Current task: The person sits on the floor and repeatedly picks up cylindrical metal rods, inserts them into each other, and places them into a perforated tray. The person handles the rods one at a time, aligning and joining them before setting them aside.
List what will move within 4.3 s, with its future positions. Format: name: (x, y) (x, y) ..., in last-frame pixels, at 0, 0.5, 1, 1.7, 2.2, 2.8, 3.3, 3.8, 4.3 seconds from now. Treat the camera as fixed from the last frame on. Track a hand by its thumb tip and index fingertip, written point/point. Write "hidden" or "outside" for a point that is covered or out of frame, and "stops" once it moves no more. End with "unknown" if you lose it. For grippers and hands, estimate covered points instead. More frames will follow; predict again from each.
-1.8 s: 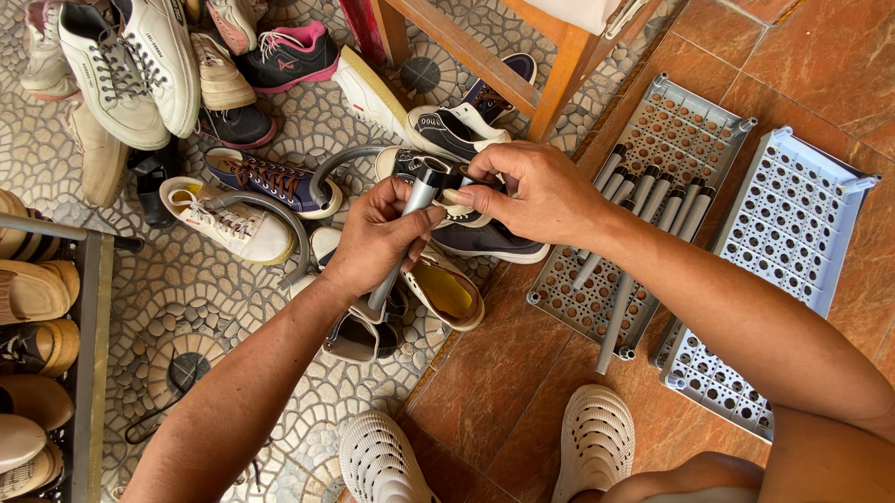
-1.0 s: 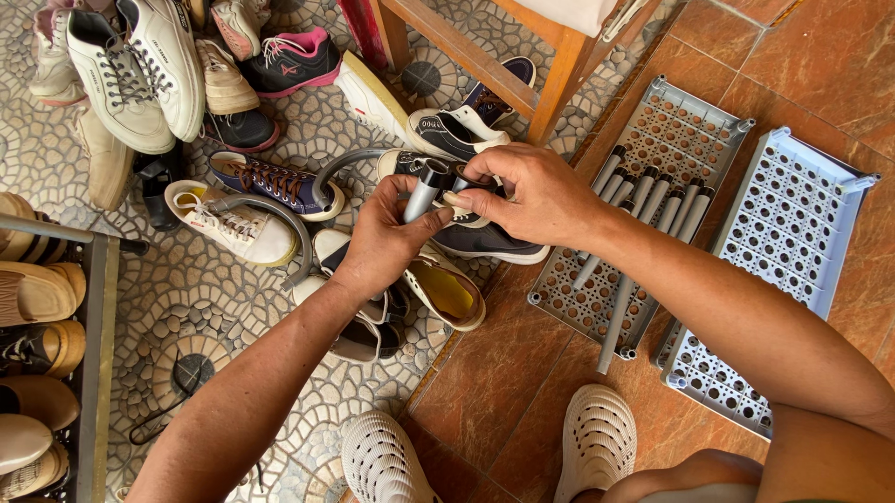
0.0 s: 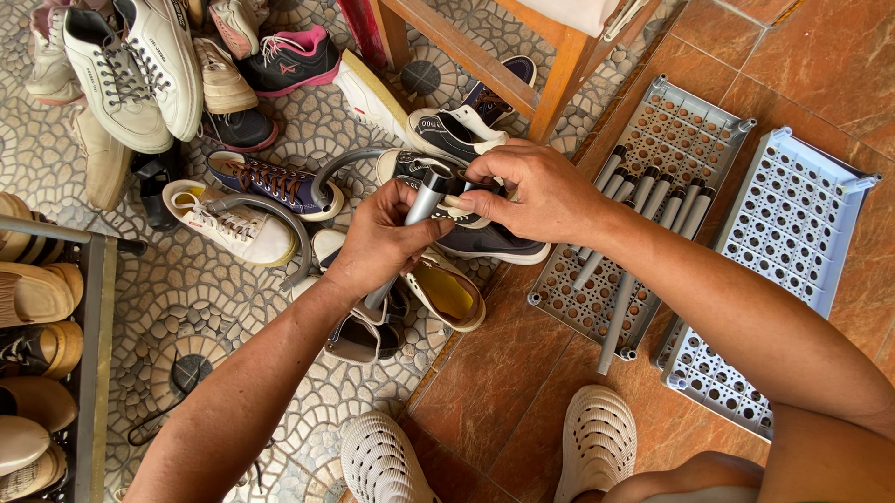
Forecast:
left hand: (446, 225)/(423, 212) (439, 207)/(441, 194) (444, 217)/(425, 206) (439, 226)/(438, 218) (438, 210)/(439, 204) (444, 214)/(422, 202) (435, 207)/(442, 208) (447, 227)/(437, 210) (439, 219)/(443, 211)

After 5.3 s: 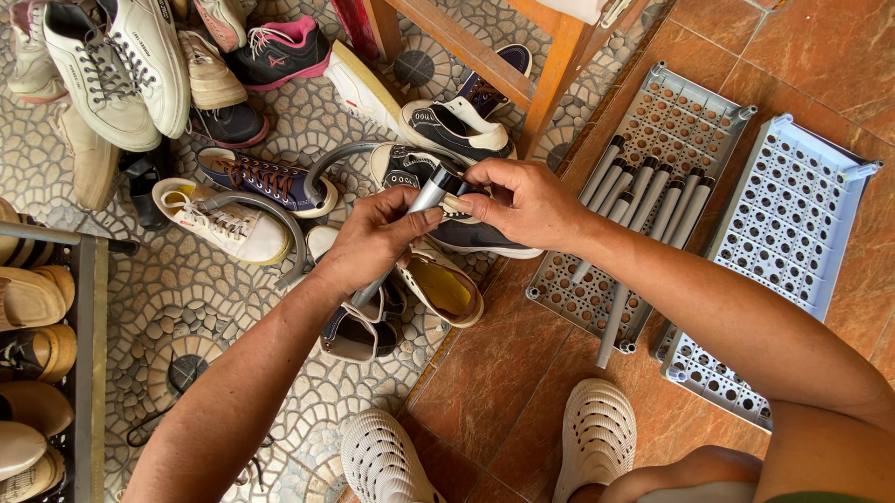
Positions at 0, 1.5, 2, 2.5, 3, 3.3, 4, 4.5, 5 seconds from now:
left hand: (439, 216)/(437, 217) (437, 215)/(432, 210) (445, 227)/(436, 216) (435, 210)/(440, 195) (442, 223)/(427, 203) (438, 215)/(438, 212) (436, 219)/(435, 211) (429, 203)/(432, 209) (434, 205)/(427, 199)

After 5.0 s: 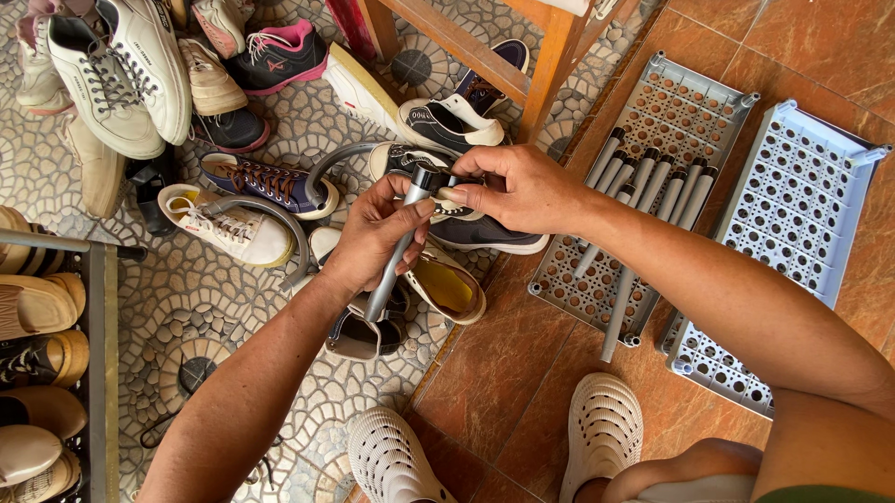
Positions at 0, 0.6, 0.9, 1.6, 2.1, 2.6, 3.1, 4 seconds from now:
grey metal rod with black end: (401, 238) (401, 234) (397, 235) (403, 217) (402, 207) (404, 235) (395, 235) (435, 234)
black tape roll: (471, 180) (469, 182) (464, 186) (459, 187) (449, 186) (510, 184) (509, 188) hidden
left hand: (428, 204)/(422, 199) (421, 197)/(433, 202) (423, 195)/(422, 205) (434, 193)/(408, 205) (423, 189)/(411, 202) (406, 178)/(421, 222) (431, 197)/(426, 214) (437, 193)/(450, 196)
right hand: (459, 197)/(454, 187) (457, 201)/(452, 185) (450, 199)/(443, 185) (446, 200)/(454, 195) (442, 201)/(450, 193) (497, 189)/(502, 194) (494, 189)/(497, 191) (430, 273)/(435, 269)

